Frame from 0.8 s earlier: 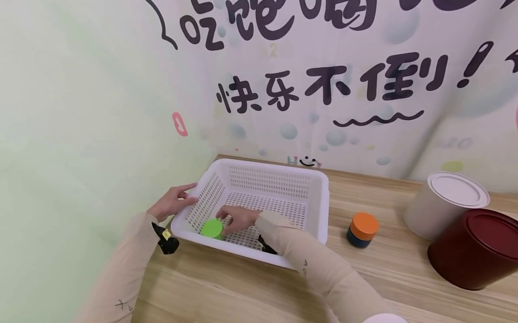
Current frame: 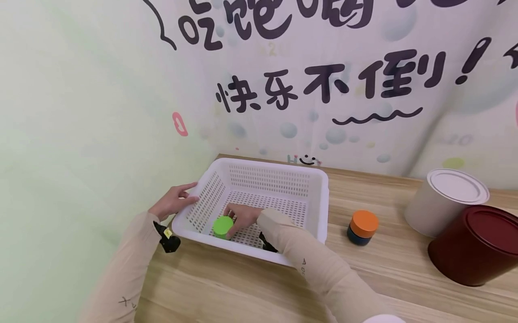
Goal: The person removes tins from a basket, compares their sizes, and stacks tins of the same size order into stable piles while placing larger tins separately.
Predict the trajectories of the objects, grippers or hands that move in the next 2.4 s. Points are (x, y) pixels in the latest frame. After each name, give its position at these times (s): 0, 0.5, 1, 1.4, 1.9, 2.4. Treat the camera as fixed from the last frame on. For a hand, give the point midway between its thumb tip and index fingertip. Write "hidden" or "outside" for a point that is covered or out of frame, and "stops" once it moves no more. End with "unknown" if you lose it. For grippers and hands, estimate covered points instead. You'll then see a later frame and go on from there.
small green tin: (223, 227) (232, 220) (236, 215) (234, 211) (256, 192) (362, 203)
right hand: (225, 227) (229, 221) (234, 213) (230, 211) (251, 192) (353, 199)

